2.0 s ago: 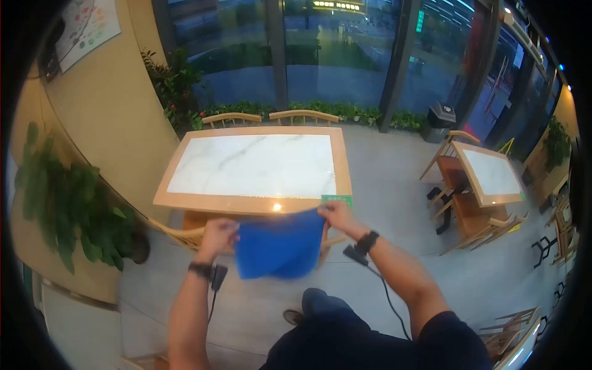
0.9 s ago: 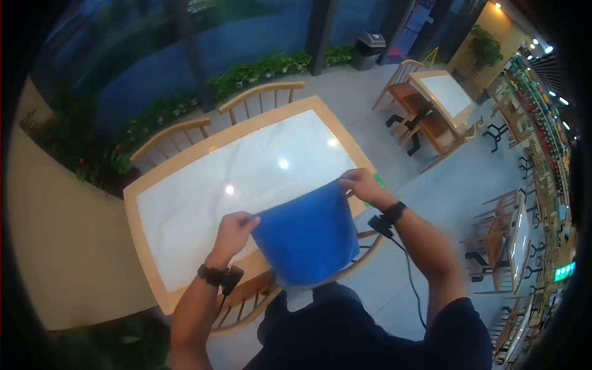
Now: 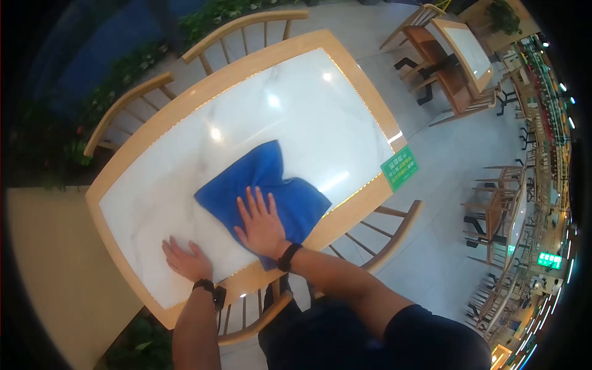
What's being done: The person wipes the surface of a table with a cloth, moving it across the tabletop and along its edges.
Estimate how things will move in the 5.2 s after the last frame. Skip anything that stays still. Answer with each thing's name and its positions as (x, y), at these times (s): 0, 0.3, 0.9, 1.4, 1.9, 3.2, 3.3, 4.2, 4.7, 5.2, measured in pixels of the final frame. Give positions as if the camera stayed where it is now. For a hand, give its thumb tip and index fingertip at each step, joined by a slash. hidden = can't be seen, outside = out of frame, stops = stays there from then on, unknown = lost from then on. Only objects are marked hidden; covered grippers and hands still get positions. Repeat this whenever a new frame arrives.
blue cloth: (260, 199) (350, 177) (245, 255) (393, 164) (281, 187) (278, 106) (201, 158) (170, 168) (351, 69) (134, 148)
left hand: (187, 243)/(168, 236) (188, 243)/(170, 237) (186, 245)/(170, 238) (188, 243)/(170, 237) (182, 234)/(164, 226) (174, 214)/(156, 206) stops
right hand: (236, 228)/(239, 198) (347, 173)/(357, 157) (245, 276)/(234, 259) (390, 159)/(402, 149) (276, 193)/(280, 169) (259, 126)/(262, 107) (201, 192)/(192, 172) (170, 191)/(161, 178) (342, 58)/(350, 53) (141, 177)/(134, 167)

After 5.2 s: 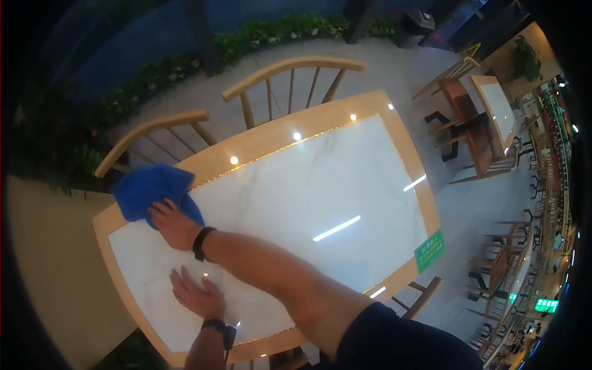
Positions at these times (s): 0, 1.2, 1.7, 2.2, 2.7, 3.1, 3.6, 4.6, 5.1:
blue cloth: (157, 195) (251, 211) (335, 168) (254, 270) (412, 206) (301, 305) (357, 287) (343, 293) (275, 323)
left hand: (200, 278)/(181, 268) (202, 280)/(182, 269) (201, 280)/(181, 269) (201, 277)/(180, 267) (202, 278)/(182, 270) (204, 279)/(185, 270) (202, 278)/(183, 269) (204, 279)/(182, 272) (304, 329)/(275, 316)
right hand: (164, 231)/(156, 216) (263, 229)/(257, 215) (325, 207)/(318, 192) (249, 297)/(239, 276) (400, 207)/(402, 197) (302, 314)/(301, 301) (346, 305)/(342, 293) (326, 315)/(324, 302) (329, 297)/(329, 287)

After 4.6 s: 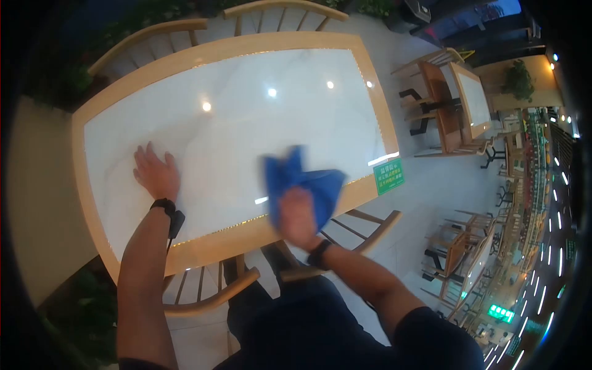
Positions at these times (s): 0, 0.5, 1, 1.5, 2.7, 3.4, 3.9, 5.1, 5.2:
blue cloth: (301, 190) (228, 197) (117, 250) (236, 220) (198, 188) (201, 148) (89, 173) (130, 94) (176, 77)
left hand: (167, 155)/(148, 145) (258, 211)/(230, 187) (123, 256)/(108, 253) (253, 244)/(247, 225) (198, 201)/(195, 183) (211, 164)/(206, 146) (86, 161)/(76, 161) (148, 97)/(141, 83) (192, 90)/(191, 77)
right hand: (281, 214)/(281, 198) (287, 175)/(288, 158) (307, 166)/(318, 152) (307, 162)/(318, 148) (287, 142)/(296, 128) stops

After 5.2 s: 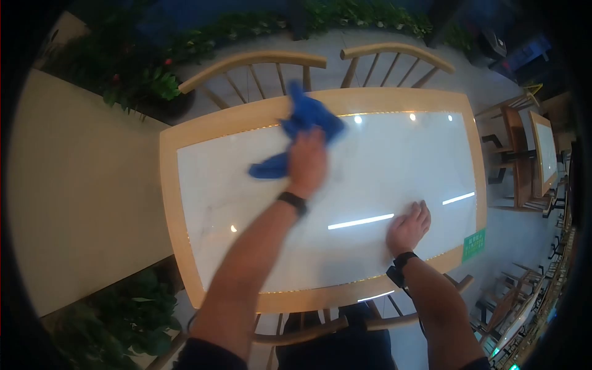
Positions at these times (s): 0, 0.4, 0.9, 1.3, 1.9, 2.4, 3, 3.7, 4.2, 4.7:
blue cloth: (303, 129) (239, 139) (266, 113) (338, 107) (178, 152) (362, 163) (221, 185) (196, 220) (349, 254) (205, 239)
left hand: (322, 149)/(321, 133) (231, 146)/(226, 138) (283, 112)/(274, 95) (325, 99)/(334, 89) (176, 149)/(163, 144) (382, 179)/(383, 157) (248, 194)/(235, 180) (208, 227)/(192, 215) (359, 275)/(354, 258) (196, 239)/(176, 233)

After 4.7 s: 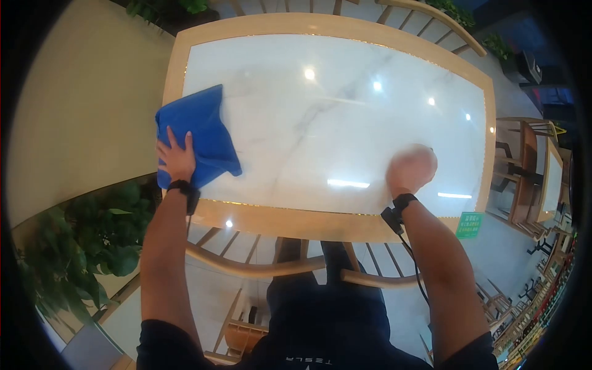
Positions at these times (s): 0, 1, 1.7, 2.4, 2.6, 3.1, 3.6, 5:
blue cloth: (195, 138) (187, 189) (191, 87) (185, 132) (186, 191) (197, 56) (187, 150) (222, 184)
left hand: (186, 135)/(168, 127) (179, 194)/(164, 184) (180, 56)/(171, 61) (173, 145)/(160, 143) (175, 204)/(165, 201) (194, 32)/(181, 32) (188, 176)/(185, 152) (226, 206)/(231, 181)

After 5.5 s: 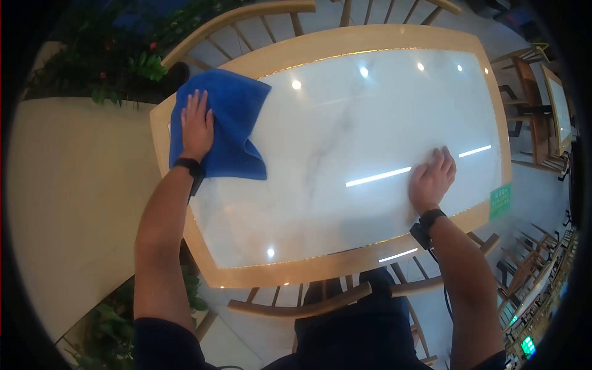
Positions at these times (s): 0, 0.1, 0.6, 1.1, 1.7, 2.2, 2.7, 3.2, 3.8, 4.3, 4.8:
blue cloth: (218, 125) (222, 138) (273, 248) (272, 244) (234, 135) (313, 267) (269, 73) (355, 252) (365, 123) (409, 235) (369, 58)
left hand: (211, 114)/(207, 93) (220, 139)/(219, 118) (290, 257)/(288, 228) (296, 269)/(281, 242) (234, 124)/(232, 104) (312, 283)/(325, 271) (271, 68)/(274, 51) (353, 264)/(366, 253) (361, 130)/(371, 112) (403, 236)/(414, 223) (363, 47)/(366, 30)
right hand: (427, 165)/(437, 149) (427, 165)/(437, 150) (427, 166)/(438, 150) (426, 165)/(437, 150) (426, 166)/(437, 150) (426, 165)/(436, 151) (426, 165)/(438, 149) (426, 166)/(438, 151) (424, 168)/(437, 151) (485, 177)/(489, 165) (485, 176)/(490, 163)

